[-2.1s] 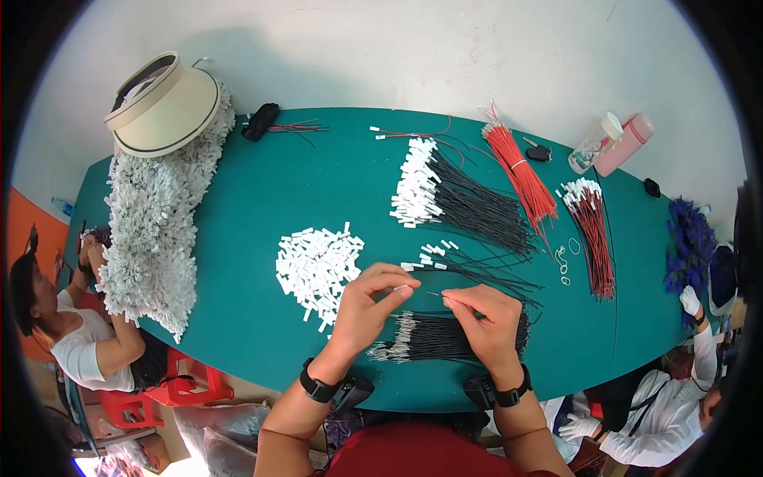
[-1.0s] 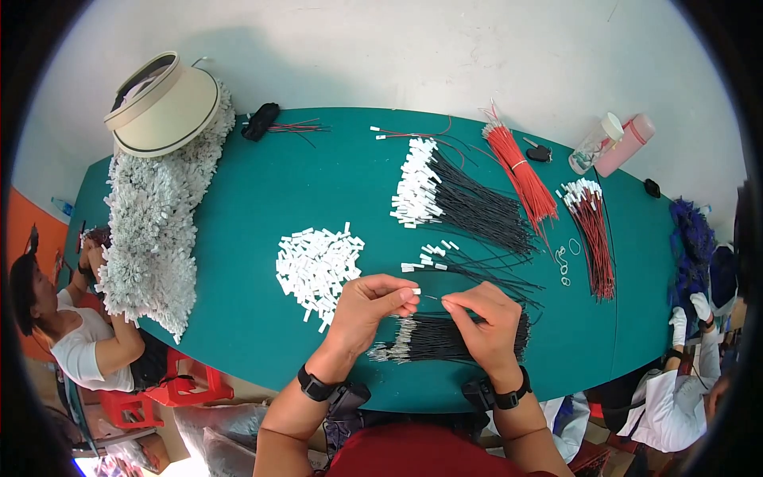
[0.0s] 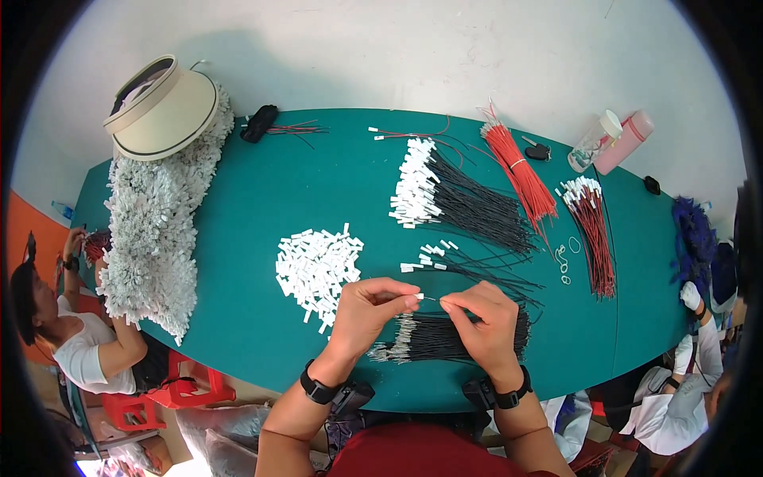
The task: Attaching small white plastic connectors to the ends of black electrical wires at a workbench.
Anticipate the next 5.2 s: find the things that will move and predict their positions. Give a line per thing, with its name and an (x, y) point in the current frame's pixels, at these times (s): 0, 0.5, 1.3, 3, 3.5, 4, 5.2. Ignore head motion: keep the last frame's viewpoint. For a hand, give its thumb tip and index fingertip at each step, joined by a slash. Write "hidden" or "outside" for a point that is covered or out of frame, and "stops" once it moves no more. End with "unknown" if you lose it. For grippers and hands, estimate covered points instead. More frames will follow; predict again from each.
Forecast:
small white plastic connector: (420, 296) (425, 299) (429, 276) stops
left hand: (412, 299)/(414, 291) (418, 303)/(420, 296) (374, 294)/(376, 286) (413, 302)/(416, 293) (413, 303)/(416, 294) (413, 306)/(418, 298) (420, 308)/(423, 303)

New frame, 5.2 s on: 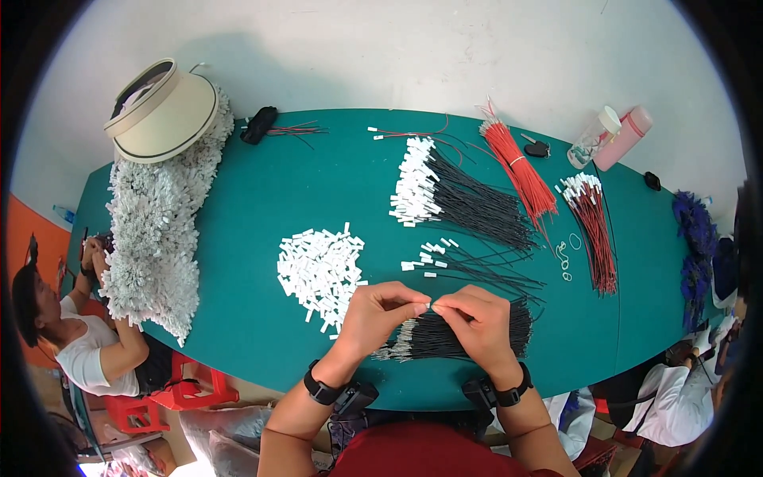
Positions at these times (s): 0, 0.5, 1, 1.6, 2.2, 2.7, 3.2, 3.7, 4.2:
small white plastic connector: hidden hidden hidden (403, 283) (417, 289) (421, 295) stops
thin black wire: hidden hidden hidden (463, 320) (474, 308) (475, 311) stops
left hand: (421, 306)/(424, 301) (363, 291)/(365, 281) (363, 296)/(366, 291) (395, 279)/(399, 274) (409, 287)/(413, 282) (413, 296)/(415, 288) (413, 298)/(415, 288) (413, 295)/(413, 285) (415, 301)/(415, 292)
right hand: (439, 308)/(439, 304) (457, 296)/(460, 287) (428, 325)/(433, 320) (434, 321)/(435, 315) (449, 299)/(451, 295) (448, 300)/(449, 295) stops

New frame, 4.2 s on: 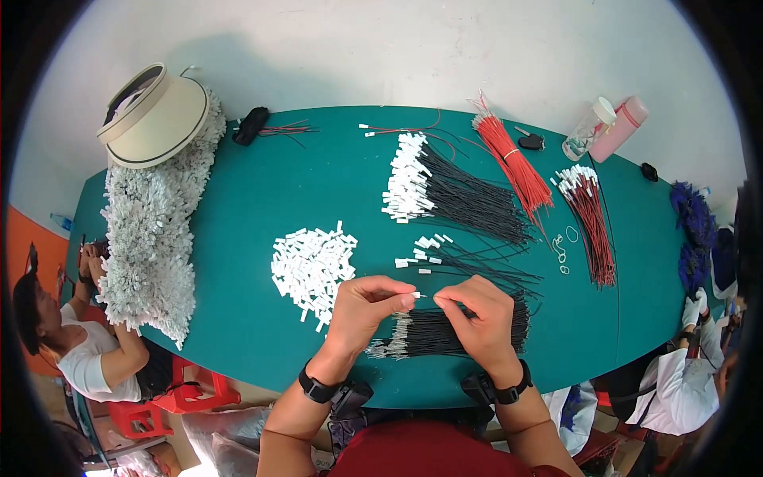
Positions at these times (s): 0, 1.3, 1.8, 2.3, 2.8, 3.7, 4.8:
thin black wire: hidden hidden hidden (451, 315) (461, 308) stops
left hand: (410, 298)/(410, 290) (356, 316)/(358, 301) (352, 311)/(352, 301) (352, 307)/(355, 299) (396, 291)/(399, 284) (405, 295)/(404, 283) (411, 304)/(410, 293)
right hand: (439, 300)/(441, 295) (425, 321)/(429, 316) unknown

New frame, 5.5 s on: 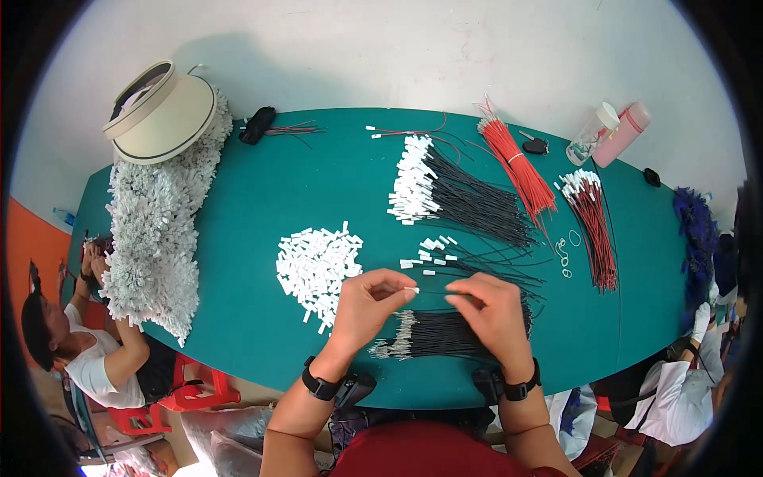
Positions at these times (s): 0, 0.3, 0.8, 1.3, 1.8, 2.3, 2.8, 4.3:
left hand: (412, 295)/(413, 286) (384, 282)/(382, 261) (341, 345)/(329, 325) (380, 306)/(379, 296) (383, 303)/(383, 298) (383, 297)/(383, 292) (397, 293)/(398, 288) (406, 296)/(408, 289)
right hand: (452, 299)/(453, 291) (455, 297)/(462, 279) (428, 349)/(429, 311) (430, 338)/(431, 320) (426, 328)/(428, 321) (428, 327)/(429, 320) (428, 328)/(429, 323) (441, 299)/(443, 295)

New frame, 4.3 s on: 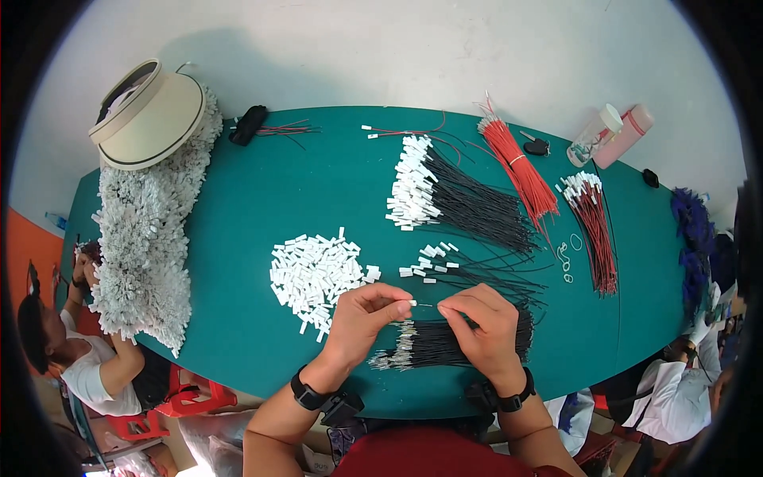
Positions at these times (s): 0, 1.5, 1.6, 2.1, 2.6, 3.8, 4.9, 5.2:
left hand: (405, 305)/(408, 298) (406, 311)/(409, 304) (407, 311)/(409, 304) (410, 316)/(412, 310) (414, 316)/(416, 311) (374, 305)/(375, 289) (399, 301)/(414, 300) (407, 308)/(412, 298)
right hand: (442, 309)/(445, 305) (438, 314)/(438, 311) (439, 314)/(440, 311) (437, 316)/(437, 312) (434, 318)/(434, 314) (428, 343)/(434, 332) (441, 319)/(445, 312) (444, 312)/(448, 309)

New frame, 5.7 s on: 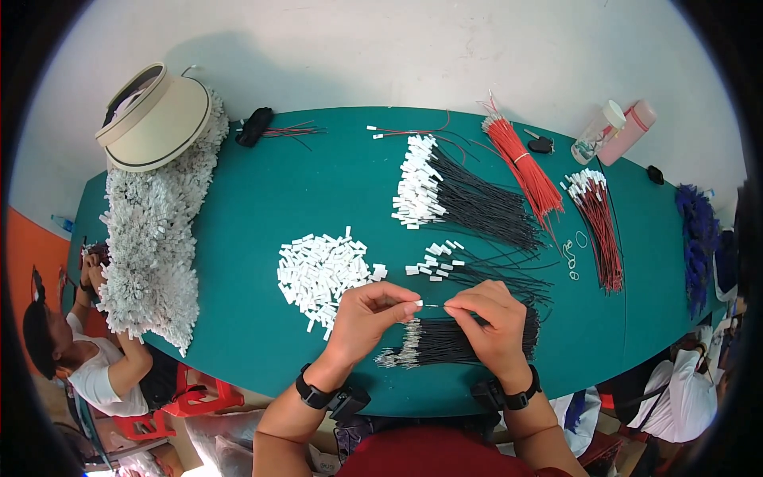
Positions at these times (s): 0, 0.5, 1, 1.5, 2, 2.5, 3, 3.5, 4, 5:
small white plastic connector: hidden hidden hidden hidden hidden (385, 279) (415, 295) (419, 300) (421, 304) (428, 309)
thin black wire: hidden hidden hidden hidden hidden (463, 328) (475, 317) stops
left hand: (413, 306)/(415, 298) (415, 309)/(417, 301) (419, 316)/(421, 307) (409, 304)/(411, 292) (382, 281)/(381, 267) (388, 286)/(387, 277) (405, 293)/(410, 285) (410, 300)/(416, 293) (413, 305)/(418, 298) (419, 309)/(423, 303)
right hand: (450, 309)/(452, 305) (447, 310)/(449, 308) (443, 314)/(444, 310) (456, 303)/(457, 295) (431, 330)/(432, 323) (435, 325)/(436, 320) (447, 312)/(448, 306) (449, 307)/(449, 304) (448, 308)/(451, 305) (445, 310)/(445, 307)

